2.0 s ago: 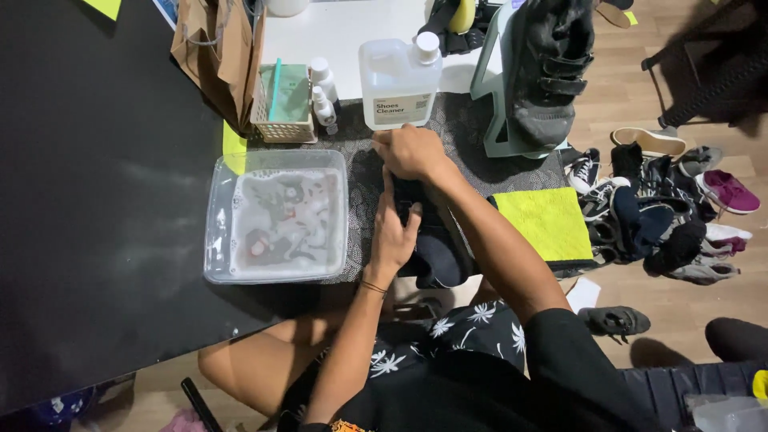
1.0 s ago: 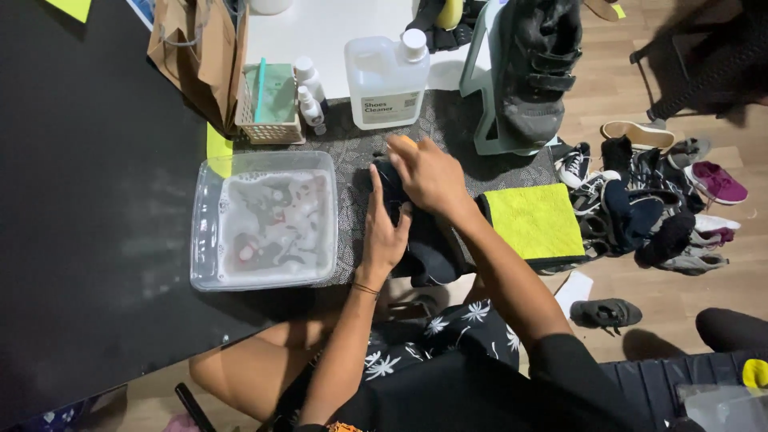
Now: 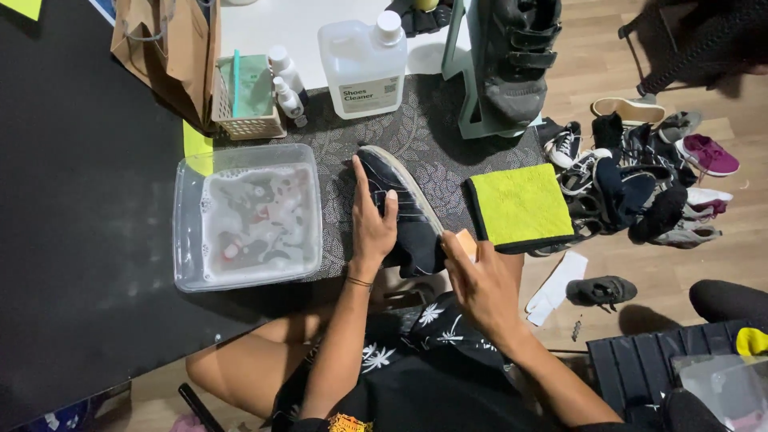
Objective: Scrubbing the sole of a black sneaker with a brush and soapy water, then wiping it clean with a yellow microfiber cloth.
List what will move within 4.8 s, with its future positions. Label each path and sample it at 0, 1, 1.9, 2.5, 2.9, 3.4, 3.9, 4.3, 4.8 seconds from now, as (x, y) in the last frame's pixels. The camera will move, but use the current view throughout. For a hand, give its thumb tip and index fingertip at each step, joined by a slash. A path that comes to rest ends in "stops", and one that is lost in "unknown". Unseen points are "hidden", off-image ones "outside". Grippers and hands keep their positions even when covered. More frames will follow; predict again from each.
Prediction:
black sneaker with pale sole edge: (404, 210) (389, 207) (393, 176) (415, 181) (401, 190) (396, 214) (408, 213) (402, 203) (410, 211)
orange wooden scrub brush: (466, 248) (410, 138) (475, 203) (526, 193) (504, 202) (411, 174) (393, 145) (435, 204) (386, 143)
left hand: (391, 190)/(352, 153) (370, 186)/(338, 152) (351, 167)/(374, 148) (407, 214)/(377, 151) (357, 178)/(356, 158) (365, 173)/(380, 158) (381, 157)/(369, 150) (388, 153)/(364, 146) (385, 158)/(363, 148)
right hand: (449, 263)/(444, 233) (412, 126)/(403, 107) (465, 209)/(473, 162) (495, 206)/(535, 153) (511, 199)/(515, 158) (402, 195)/(396, 154) (387, 165)/(374, 134) (431, 225)/(417, 189) (386, 150)/(370, 127)

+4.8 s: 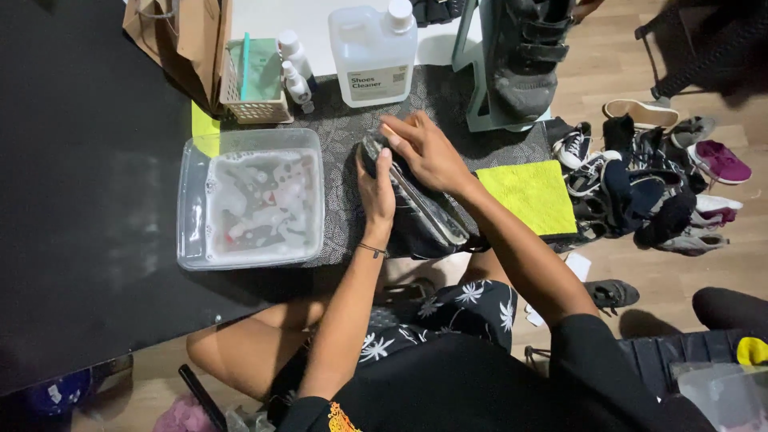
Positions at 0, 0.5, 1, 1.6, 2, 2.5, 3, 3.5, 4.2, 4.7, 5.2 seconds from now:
black sneaker with pale sole edge: (414, 204) (411, 195) (417, 200) (414, 199) (412, 199) (418, 206) (419, 209) (411, 203) (410, 202) (393, 174) (393, 177)
orange wooden scrub brush: (394, 134) (459, 225) (408, 152) (446, 203) (438, 198) (377, 128) (413, 158) (454, 235) (387, 139) (440, 198) (404, 151)
left hand: (392, 150)/(370, 139) (392, 151)/(368, 139) (394, 154)/(372, 139) (393, 155)/(370, 140) (392, 156)/(374, 140) (396, 163)/(379, 144) (392, 161)/(372, 144) (392, 158)/(374, 140) (381, 148)/(365, 135) (363, 128)/(340, 119) (365, 127)/(340, 118)
right hand: (393, 141)/(378, 117) (463, 245)/(444, 214) (410, 162)/(397, 135) (451, 221)/(438, 192) (437, 218)/(424, 188) (375, 135)/(363, 118) (415, 171)/(401, 143) (450, 257)/(438, 230) (386, 148)/(371, 123) (439, 218)/(424, 189) (405, 160)/(392, 135)

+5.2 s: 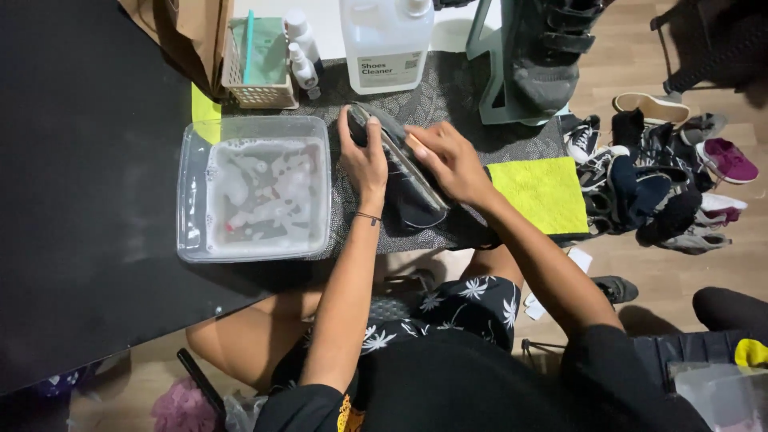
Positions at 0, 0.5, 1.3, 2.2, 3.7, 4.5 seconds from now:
orange wooden scrub brush: (416, 145) (415, 133) (407, 142) (456, 214) (427, 187) (407, 181)
left hand: (375, 118)/(348, 107) (377, 120)/(351, 108) (379, 120)/(359, 107) (385, 124)/(362, 109) (378, 123)/(366, 108) (366, 126)/(354, 110)
right hand: (417, 156)/(404, 128) (412, 140)/(399, 116) (404, 148)/(390, 122) (455, 230)/(445, 202) (422, 205)/(409, 180) (405, 203)/(388, 177)

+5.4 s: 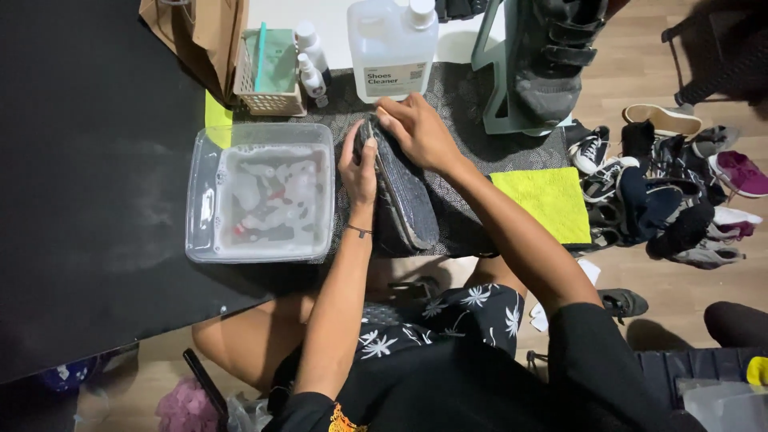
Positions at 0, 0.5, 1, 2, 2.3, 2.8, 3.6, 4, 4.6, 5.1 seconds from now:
orange wooden scrub brush: (388, 116) (396, 127) (429, 188) (432, 197) (401, 135) (382, 106) (410, 166) (405, 137) (416, 170) (395, 110)
left hand: (374, 136)/(361, 117) (374, 136)/(361, 121) (369, 134)/(361, 118) (376, 133)/(361, 120) (376, 130)/(365, 115) (379, 137)/(366, 124) (383, 132)/(373, 119) (380, 127)/(369, 116) (378, 123)/(369, 112) (388, 125)/(368, 114)
right hand: (382, 121)/(372, 101) (389, 134)/(379, 118) (417, 204)/(409, 179) (425, 212)/(416, 193) (393, 151)/(385, 132) (376, 110)/(365, 95) (405, 185)/(397, 165) (400, 145)/(398, 130) (407, 186)/(400, 161) (389, 118)/(385, 100)

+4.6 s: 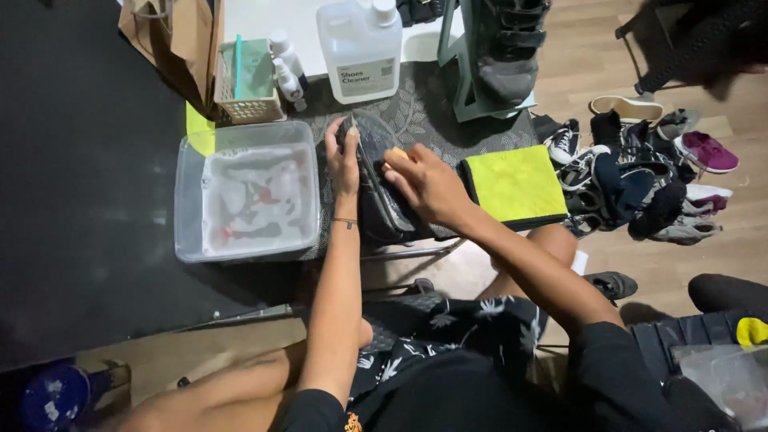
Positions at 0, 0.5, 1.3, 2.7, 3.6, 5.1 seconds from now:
black sneaker with pale sole edge: (380, 178) (388, 179) (381, 186) (297, 56) (349, 120) (394, 175)
orange wooden scrub brush: (397, 162) (373, 111) (360, 108) (447, 150) (452, 156) (409, 142)
left hand: (358, 125)/(349, 117) (368, 125)/(348, 118) (359, 138)/(353, 123) (285, 19)/outside (331, 143)/(331, 120) (387, 153)/(352, 127)
right hand: (391, 178)/(382, 155) (368, 119)/(363, 103) (354, 114)/(346, 103) (456, 143)/(437, 129) (416, 191)/(438, 116) (406, 161)/(405, 123)

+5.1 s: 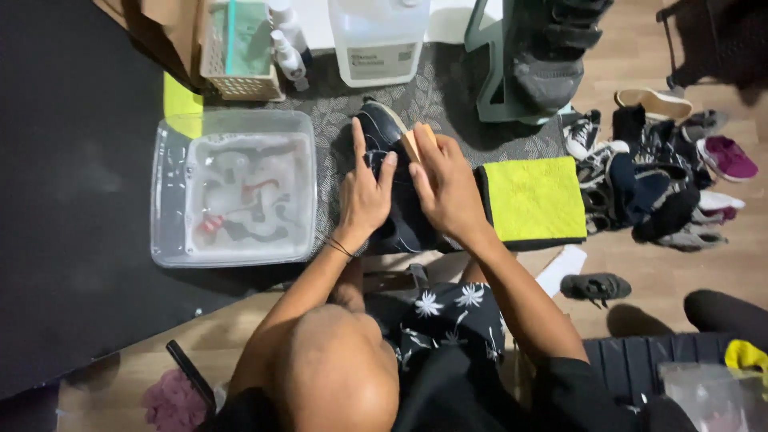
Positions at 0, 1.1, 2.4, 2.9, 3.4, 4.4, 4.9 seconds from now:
orange wooden scrub brush: (418, 146) (403, 104) (367, 92) (419, 147) (440, 200) (403, 103) (448, 226)
left hand: (390, 156)/(353, 119) (389, 157)/(359, 119) (402, 163)/(373, 127) (390, 159)/(360, 120) stops
right hand: (411, 168)/(414, 124) (391, 129)/(389, 90) (366, 102)/(356, 87) (407, 168)/(405, 128) (425, 221)/(424, 181) (397, 114)/(393, 85) (434, 244)/(437, 202)

